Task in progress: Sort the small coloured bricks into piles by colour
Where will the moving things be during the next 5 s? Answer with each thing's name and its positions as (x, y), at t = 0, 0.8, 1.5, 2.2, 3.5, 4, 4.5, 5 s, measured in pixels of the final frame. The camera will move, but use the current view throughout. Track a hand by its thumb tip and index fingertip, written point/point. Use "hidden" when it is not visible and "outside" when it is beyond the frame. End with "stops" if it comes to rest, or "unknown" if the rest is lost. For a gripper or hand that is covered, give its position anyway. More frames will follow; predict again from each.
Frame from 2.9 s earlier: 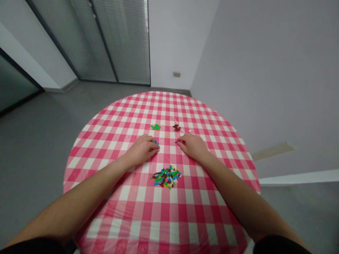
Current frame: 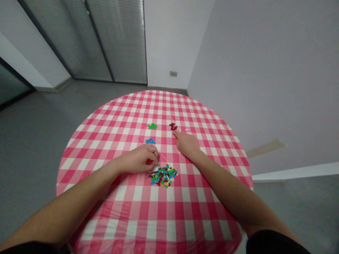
dark brown brick: hidden hidden hidden (160, 150) (175, 137) (174, 130) hidden hidden
left hand: (155, 165)/(157, 170) (157, 175)/(158, 177) (156, 173)/(156, 177) (156, 150)/(157, 151) (154, 150)/(157, 151) (141, 174)/(143, 176) (152, 171)/(155, 179) (154, 167)/(152, 172)
right hand: (179, 137)/(174, 133) (175, 136)/(172, 134) (173, 138)/(171, 136) (160, 153)/(159, 152) (176, 138)/(175, 140) (177, 134)/(176, 133) (176, 135)/(175, 134) (178, 133)/(175, 129)

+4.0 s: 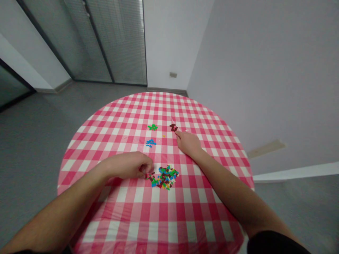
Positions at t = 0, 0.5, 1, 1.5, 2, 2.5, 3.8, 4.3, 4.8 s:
dark brown brick: hidden hidden hidden (160, 150) (160, 149) (174, 138) (174, 132) hidden hidden
left hand: (142, 175)/(144, 177) (153, 172)/(156, 180) (155, 168)/(153, 173) (159, 151)/(158, 151) (156, 150)/(159, 152) (153, 174)/(153, 178) (150, 178)/(150, 180) (150, 177)/(150, 180) (152, 176)/(151, 182)
right hand: (177, 135)/(176, 134) (177, 136)/(175, 135) (179, 134)/(176, 130) (163, 152)/(160, 150) (162, 152)/(160, 150) (176, 137)/(177, 139) (176, 137)/(175, 135) stops

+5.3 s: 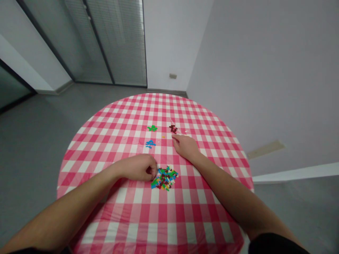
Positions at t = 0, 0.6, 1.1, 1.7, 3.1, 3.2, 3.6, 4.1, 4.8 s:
cream brick: hidden hidden hidden (156, 166) (189, 137) (189, 137) hidden hidden hidden
cream brick: hidden hidden hidden hidden hidden hidden hidden (160, 155) (168, 147)
left hand: (149, 177)/(152, 182) (151, 175)/(151, 177) (151, 176)/(148, 174) (152, 174)/(150, 173) (150, 172)/(151, 175) (150, 172)/(151, 175) (154, 165)/(156, 167) (161, 157)/(155, 155) (160, 160)/(154, 158)
right hand: (174, 139)/(172, 137) (167, 151)/(163, 151) (160, 171)/(155, 173) (157, 166)/(156, 167) (191, 137)/(190, 139) (191, 136)/(190, 139) (190, 132)/(188, 133) (161, 157)/(158, 158) (171, 146)/(169, 147)

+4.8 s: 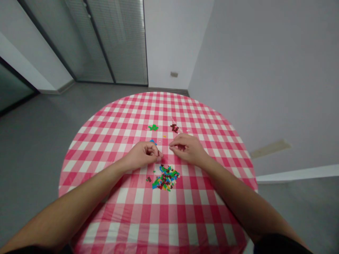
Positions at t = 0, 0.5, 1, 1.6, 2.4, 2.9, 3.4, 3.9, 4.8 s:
cream brick: (169, 147) (194, 137) (192, 137) (191, 136) hidden hidden hidden hidden hidden
green brick: hidden hidden hidden hidden hidden hidden (167, 165) (164, 157) (146, 135)
left hand: (161, 160)/(155, 158) (160, 161)/(155, 159) (159, 162)/(154, 159) (160, 160)/(157, 158) (160, 171)/(166, 172) (160, 171)/(166, 173) (164, 166)/(165, 165) (163, 158)/(163, 160) (143, 135)/(144, 136)
right hand: (172, 145)/(170, 147) (195, 136)/(194, 138) (195, 137)/(193, 138) (193, 136)/(192, 138) (170, 170)/(168, 168) (175, 166)/(171, 167) (171, 164)/(169, 166) (166, 157)/(166, 160) (175, 168)/(173, 168)

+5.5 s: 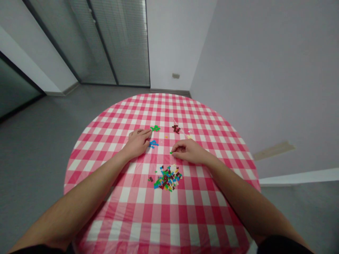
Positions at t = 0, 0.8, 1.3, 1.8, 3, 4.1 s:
green brick: (171, 153) (164, 150) (145, 133) (147, 133) (151, 131) hidden
left hand: (147, 140)/(153, 134) (163, 152)/(164, 149) (144, 133)/(144, 134) (143, 135)/(145, 135) (150, 137)/(152, 138) (167, 152)/(166, 152)
right hand: (172, 154)/(172, 154) (166, 153)/(171, 152) (173, 148)/(171, 146) (171, 152)/(168, 152) (170, 163)/(168, 166) (165, 152)/(171, 149)

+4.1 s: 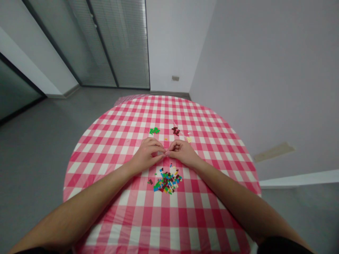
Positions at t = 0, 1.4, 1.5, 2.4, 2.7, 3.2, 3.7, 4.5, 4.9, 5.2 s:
green brick: (165, 153) (149, 137) (150, 136) (151, 134) hidden hidden hidden hidden hidden hidden
blue brick: (162, 170) (162, 170) (162, 170) (164, 151) (164, 152) (162, 151) (159, 149) hidden hidden hidden
blue brick: hidden hidden hidden (171, 166) (171, 166) (170, 166) (167, 153) (162, 151) (160, 152) hidden
left hand: (167, 154)/(166, 154) (146, 140)/(149, 139) (146, 140)/(150, 140) (148, 139)/(153, 139) (147, 140)/(152, 139) (161, 154)/(163, 152) (158, 149)/(161, 148) (161, 152)/(163, 152) (157, 152)/(161, 154) (156, 152)/(159, 154)
right hand: (164, 155)/(170, 151) (164, 167)/(161, 165) (163, 170)/(160, 169) (165, 153)/(163, 154) (167, 154)/(164, 154) (172, 167)/(169, 166) (168, 153)/(167, 154) (173, 154)/(169, 154) (175, 167)/(173, 167) (173, 167)/(174, 168)

